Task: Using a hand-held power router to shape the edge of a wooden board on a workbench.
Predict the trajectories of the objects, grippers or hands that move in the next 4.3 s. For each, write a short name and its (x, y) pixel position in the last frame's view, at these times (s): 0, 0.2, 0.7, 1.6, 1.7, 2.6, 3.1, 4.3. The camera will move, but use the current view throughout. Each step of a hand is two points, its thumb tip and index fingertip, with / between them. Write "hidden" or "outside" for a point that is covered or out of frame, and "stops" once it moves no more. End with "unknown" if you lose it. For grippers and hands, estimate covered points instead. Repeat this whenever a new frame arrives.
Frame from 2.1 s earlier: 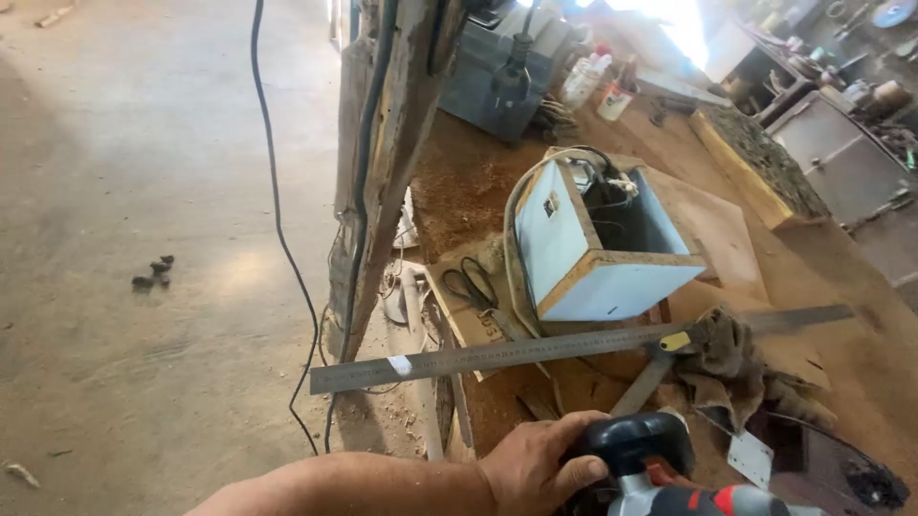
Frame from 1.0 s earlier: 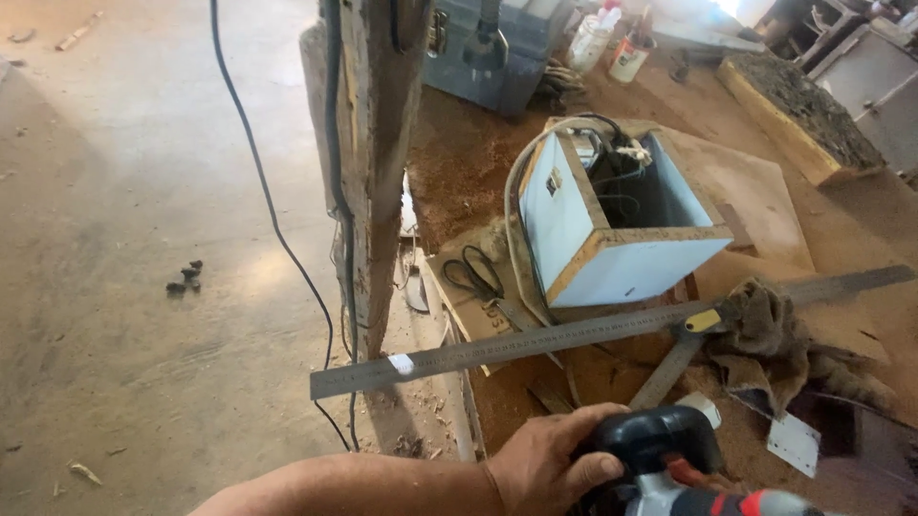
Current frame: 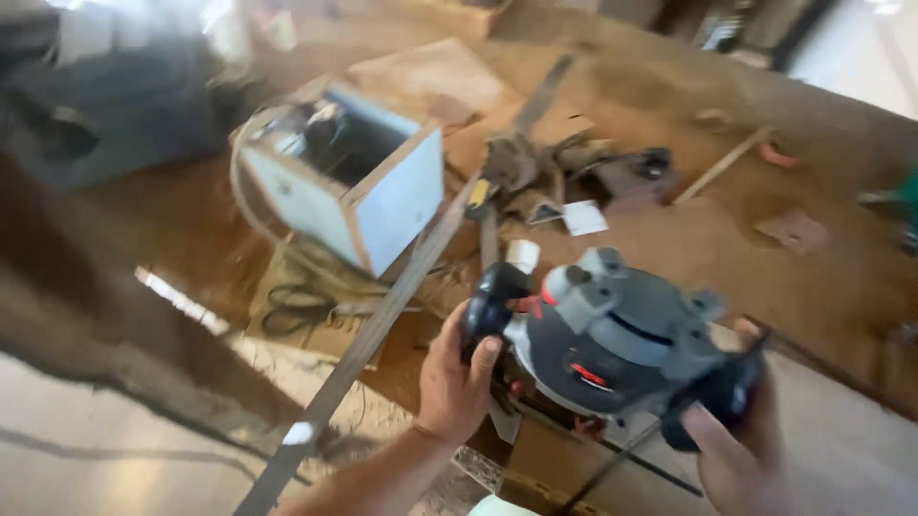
gray and black Skil power router: (610, 341) (596, 344) (602, 338) (608, 350) (621, 356) (619, 348) (618, 314) (612, 332)
left hand: (491, 339)/(473, 306) (507, 324)/(488, 303) (508, 305)/(488, 284) (514, 307)/(499, 286) (517, 312)/(501, 292) (524, 310)/(505, 292) (524, 287)/(502, 284) (528, 301)/(511, 291)
right hand: (694, 414)/(739, 333) (675, 387)/(714, 324) (676, 381)/(715, 323) (687, 387)/(725, 325) (696, 392)/(732, 329) (692, 389)/(730, 323) (704, 349)/(726, 293) (692, 375)/(722, 314)

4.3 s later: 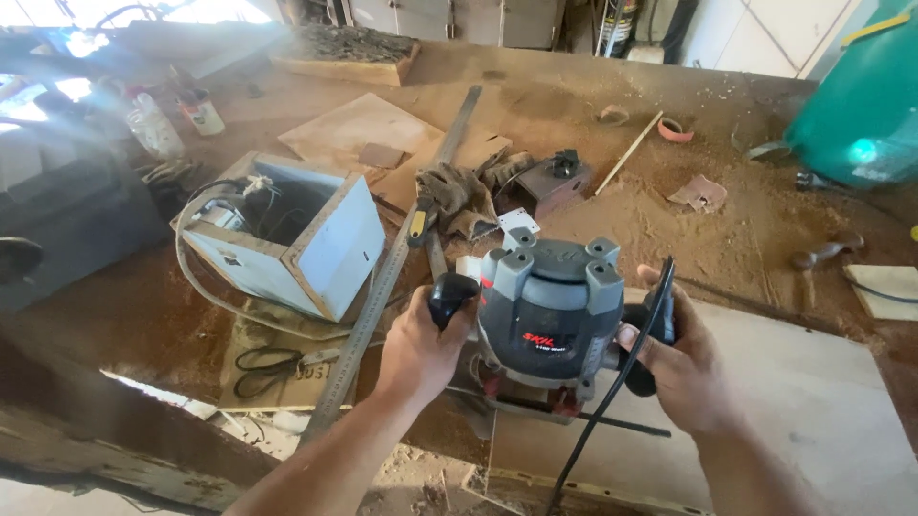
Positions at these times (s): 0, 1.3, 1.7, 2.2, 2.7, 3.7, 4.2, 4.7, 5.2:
gray and black Skil power router: (549, 312) (539, 322) (550, 326) (560, 326) stops
left hand: (469, 302)/(457, 298) (461, 310)/(444, 307) (473, 314)/(454, 305) (476, 310)/(459, 311) (474, 316)/(457, 310) (453, 347)/(457, 311) (444, 356)/(446, 314) (450, 360)/(449, 318) (446, 362)/(452, 327)
right hand: (623, 332)/(638, 275) (619, 346)/(635, 283) (628, 347)/(646, 286) (632, 348)/(650, 286) (633, 344)/(638, 289) (628, 342)/(623, 301) (632, 349)/(625, 318) (639, 350)/(633, 322) (637, 348)/(632, 323)

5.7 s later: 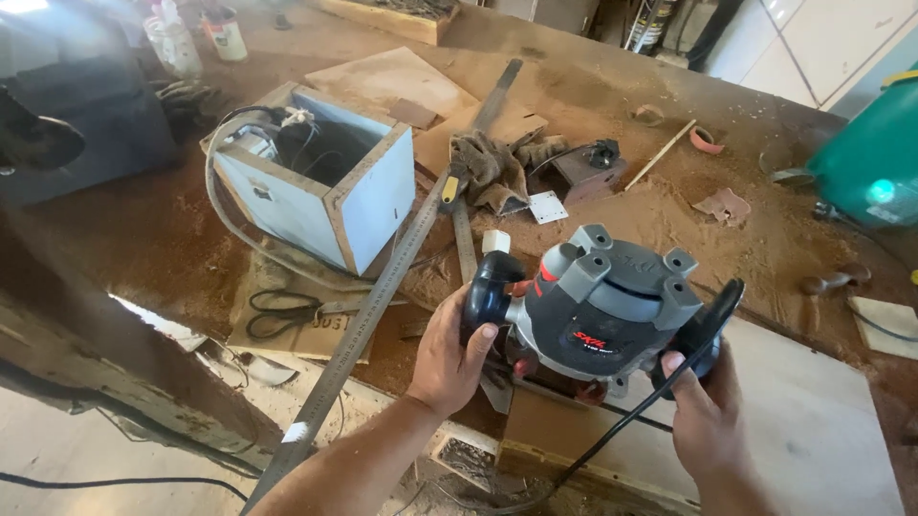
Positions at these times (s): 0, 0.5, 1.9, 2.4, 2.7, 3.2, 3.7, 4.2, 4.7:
left hand: (489, 327)/(484, 289) (487, 326)/(484, 291) (480, 328)/(480, 287) (484, 328)/(482, 292) (491, 326)/(492, 306) (493, 326)/(486, 303) (496, 328)/(487, 312) (496, 327)/(491, 309) (493, 329)/(489, 304)
right hand: (673, 351)/(677, 325) (690, 380)/(710, 349) (671, 361)/(651, 338) (672, 354)/(681, 330) (662, 390)/(667, 358) (665, 392)/(663, 349) (668, 390)/(665, 349) (663, 380)/(658, 350) (661, 384)/(646, 364)

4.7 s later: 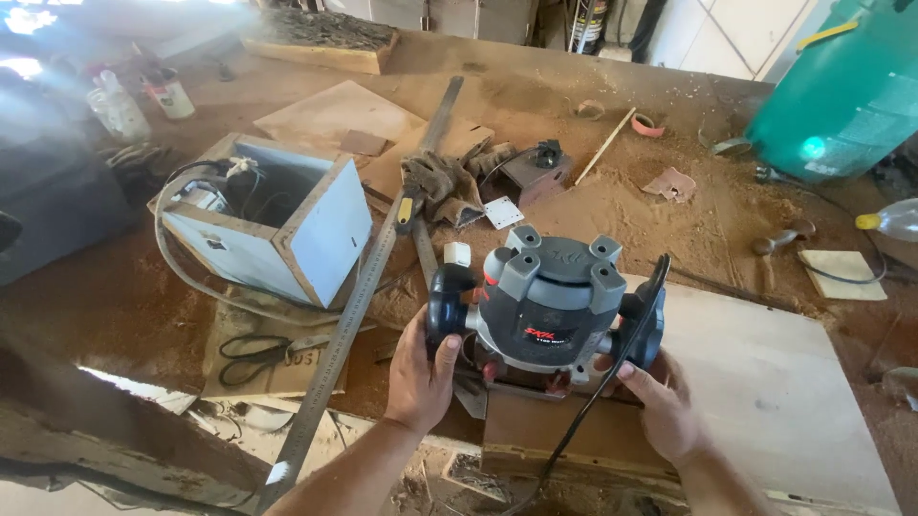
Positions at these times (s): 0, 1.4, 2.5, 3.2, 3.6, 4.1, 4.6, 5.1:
left hand: (451, 338)/(450, 314) (465, 389)/(469, 365) (499, 374)/(473, 379) (504, 371)/(483, 382) (504, 372)/(482, 379) (505, 370)/(481, 371) (503, 369)/(483, 378) (504, 368)/(495, 350)

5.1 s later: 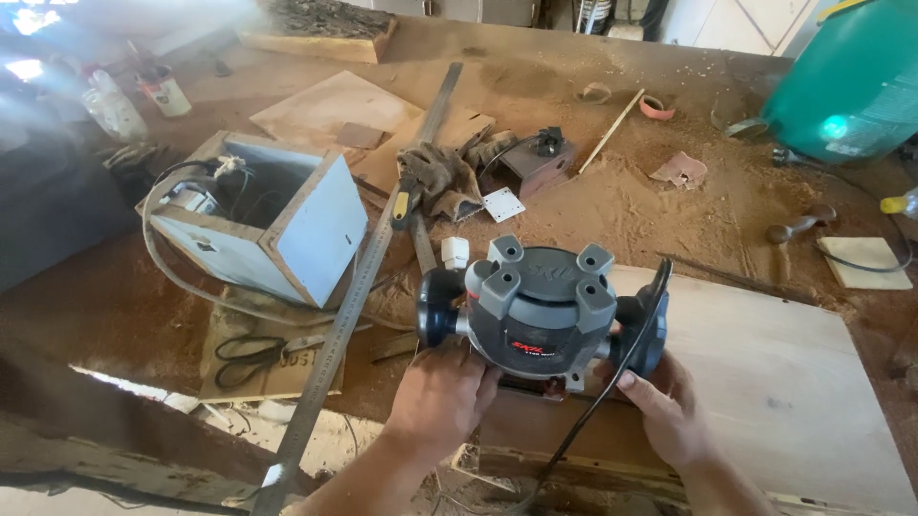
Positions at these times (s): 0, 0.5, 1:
left hand: (498, 366)/(490, 348) (503, 370)/(487, 344) (497, 368)/(484, 369)

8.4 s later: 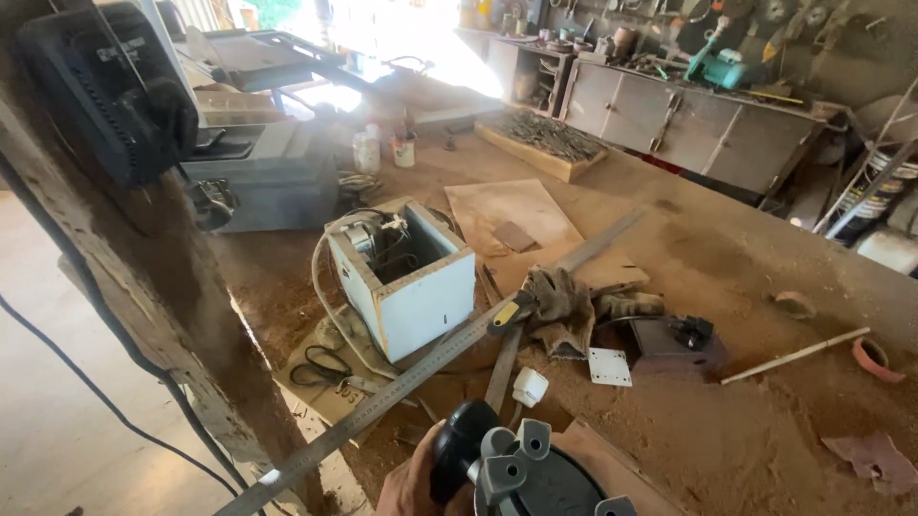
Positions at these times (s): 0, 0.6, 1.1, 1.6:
gray and black Skil power router: (542, 484) (542, 493) (549, 495) (553, 506)

